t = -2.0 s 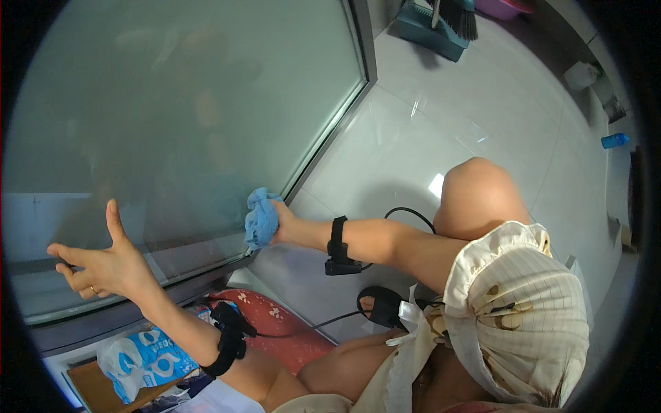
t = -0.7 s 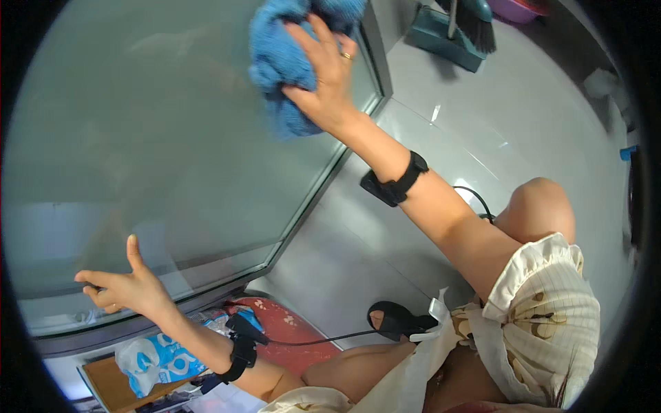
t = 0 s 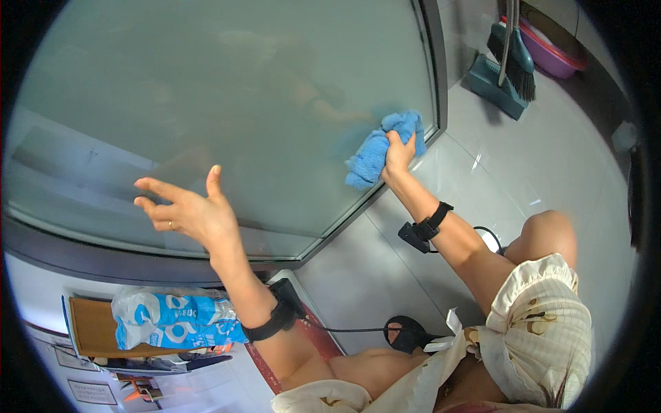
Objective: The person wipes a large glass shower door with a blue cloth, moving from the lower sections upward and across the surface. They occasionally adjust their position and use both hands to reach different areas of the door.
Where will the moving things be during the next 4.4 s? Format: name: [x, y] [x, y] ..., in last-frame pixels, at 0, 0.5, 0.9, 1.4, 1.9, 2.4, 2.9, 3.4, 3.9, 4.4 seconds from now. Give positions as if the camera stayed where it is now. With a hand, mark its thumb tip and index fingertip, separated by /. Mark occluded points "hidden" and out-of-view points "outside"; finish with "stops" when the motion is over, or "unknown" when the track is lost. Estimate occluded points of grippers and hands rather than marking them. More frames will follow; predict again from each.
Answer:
blue cleaning cloth: [380, 148] [278, 10] [354, 31] [397, 29] outside [380, 11] outside outside [109, 9] outside
frosted glass door with dark frame: [196, 98] [196, 98] [196, 98] [196, 98] [196, 98] [196, 98] [152, 35] [101, 112] [112, 136] [112, 126]
left hand: [209, 169]/[136, 184] [216, 158]/[149, 160] [230, 141]/[157, 146] [244, 131]/[174, 134] [156, 176]/[123, 166] [181, 31]/[157, 22] outside/[308, 5] [281, 24]/[267, 38] [255, 44]/[246, 57] [270, 42]/[261, 60]
right hand: [388, 131]/[406, 122] [268, 55]/[244, 9] [356, 47]/[353, 11] [391, 21]/outside [357, 14]/outside outside outside unknown

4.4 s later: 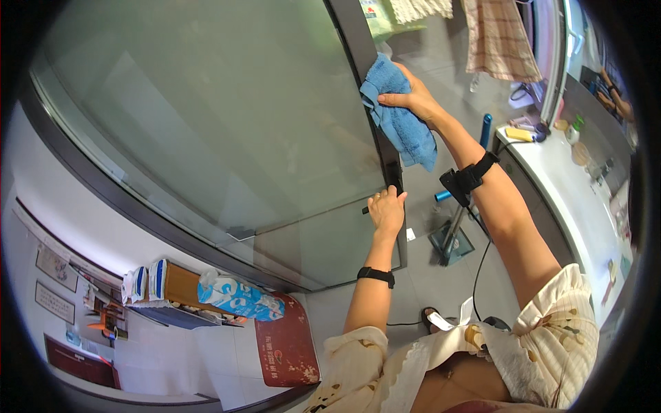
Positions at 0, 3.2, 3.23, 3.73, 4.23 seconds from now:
blue cleaning cloth: [398, 114] [308, 279] [307, 281] [287, 356] outside
frosted glass door with dark frame: [232, 134] [169, 221] [165, 220] [113, 315] [106, 368]
right hand: [380, 99]/[381, 68] [306, 295]/[305, 213] [308, 299]/[305, 218] [324, 382]/[280, 366] [213, 412]/outside

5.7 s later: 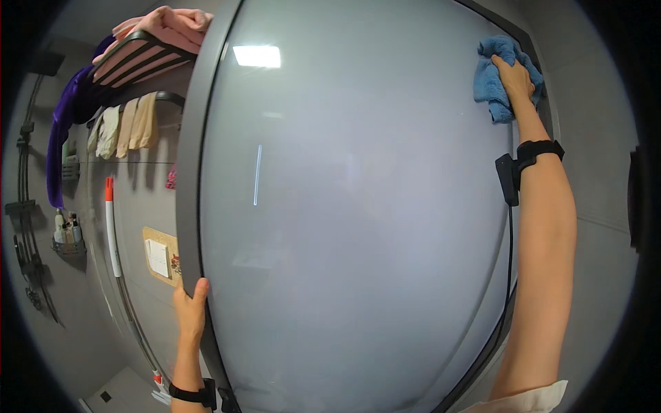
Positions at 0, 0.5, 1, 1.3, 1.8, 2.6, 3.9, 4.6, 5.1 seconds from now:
blue cleaning cloth: [500, 78] [292, 4] [421, 12] [513, 60] [502, 101] [226, 129] [521, 183] [198, 135] [293, 190]
frosted glass door with dark frame: [356, 217] [319, 225] [342, 225] [338, 218] [345, 271] [339, 315] [347, 311] [314, 347] [330, 335]
left hand: [204, 279]/[197, 271] [201, 301]/[187, 288] [178, 312]/[165, 299] [156, 315]/[141, 308] [184, 318]/[175, 302] [182, 315]/[164, 293] [171, 311]/[162, 293] [203, 311]/[191, 297] [200, 303]/[193, 297]
right hand: [491, 56]/[506, 53] outside outside [506, 45]/[506, 39] [494, 73]/[496, 63] [205, 114]/[192, 65] [522, 162]/[534, 143] [163, 102]/[189, 43] [289, 173]/[284, 125]

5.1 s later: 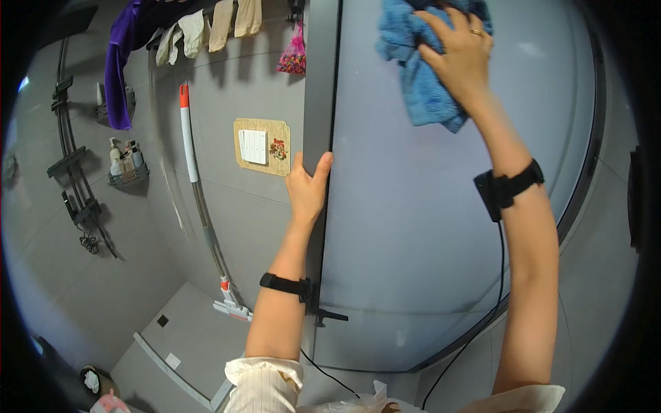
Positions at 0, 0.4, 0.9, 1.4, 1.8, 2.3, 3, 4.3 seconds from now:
blue cleaning cloth: [426, 60] [530, 98] [571, 133] [510, 120] [419, 113] [464, 138] [550, 188] [391, 206]
frosted glass door with dark frame: [439, 181] [444, 179] [436, 179] [430, 185] [424, 213] [423, 197] [402, 192] [420, 203]
left hand: [331, 153]/[315, 156] [317, 153]/[292, 151] [290, 152]/[282, 153] [305, 150]/[287, 141] [310, 151]/[285, 145] [290, 152]/[281, 149] [259, 150]/[259, 154] [291, 152]/[284, 146]
right hand: [422, 49]/[422, 18] [531, 85]/[535, 64] [572, 123]/[582, 115] [512, 108]/[525, 93] [389, 112]/[413, 85] [447, 153]/[457, 124] [548, 180]/[566, 173] [388, 227]/[377, 216]

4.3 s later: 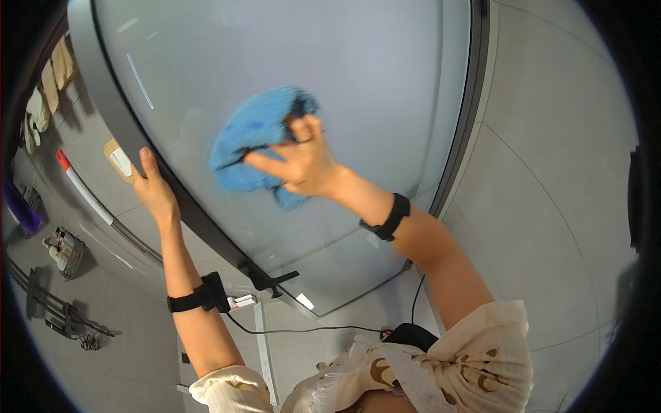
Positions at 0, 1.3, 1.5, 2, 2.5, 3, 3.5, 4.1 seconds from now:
blue cleaning cloth: [262, 140] [412, 147] [360, 172] [263, 231] [356, 194] [411, 182] [409, 204] [313, 258]
frosted glass door with dark frame: [305, 119] [301, 158] [301, 158] [321, 166] [315, 158] [306, 164] [308, 169] [308, 179]
left hand: [144, 150]/[143, 147] [127, 148]/[135, 149] [137, 143]/[143, 147] [163, 140]/[158, 148] [129, 154]/[137, 154] [107, 177]/[104, 176] [109, 170]/[111, 165] [143, 142]/[148, 145]
right hand: [273, 164]/[249, 160] [406, 138]/[429, 130] [342, 172]/[369, 154] [271, 250]/[252, 247] [355, 214]/[349, 210] [401, 198]/[402, 187] [416, 194]/[422, 200] [325, 249]/[339, 259]

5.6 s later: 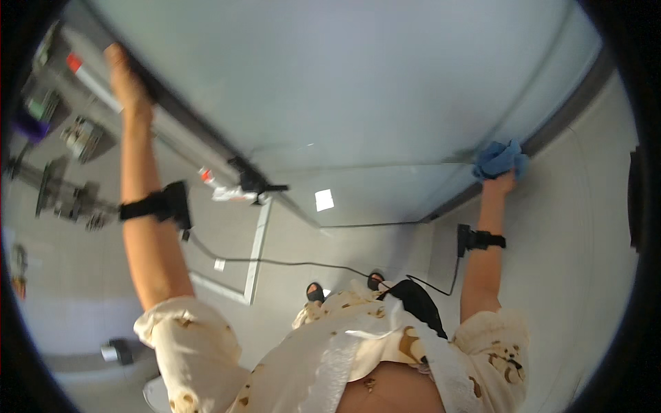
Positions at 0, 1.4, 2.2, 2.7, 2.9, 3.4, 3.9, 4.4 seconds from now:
blue cleaning cloth: [500, 161] [304, 245] [237, 194] [227, 186] [221, 190] [211, 221] [331, 132] [462, 98]
frosted glass door with dark frame: [341, 72] [340, 84] [362, 76] [367, 74] [363, 77] [333, 86] [333, 86] outside
left hand: [112, 51]/[130, 40] [271, 234]/[265, 209] [250, 212]/[251, 192] [242, 198]/[237, 175] [228, 199]/[227, 178] [203, 218]/[193, 192] [138, 136]/[117, 129] [148, 109]/[167, 104]
right hand: [512, 156]/[510, 151] [300, 241]/[303, 209] [289, 200]/[285, 185] [290, 207]/[286, 192] [290, 206]/[285, 188] [257, 238]/[264, 194] [285, 147]/[323, 116] [434, 99]/[476, 91]

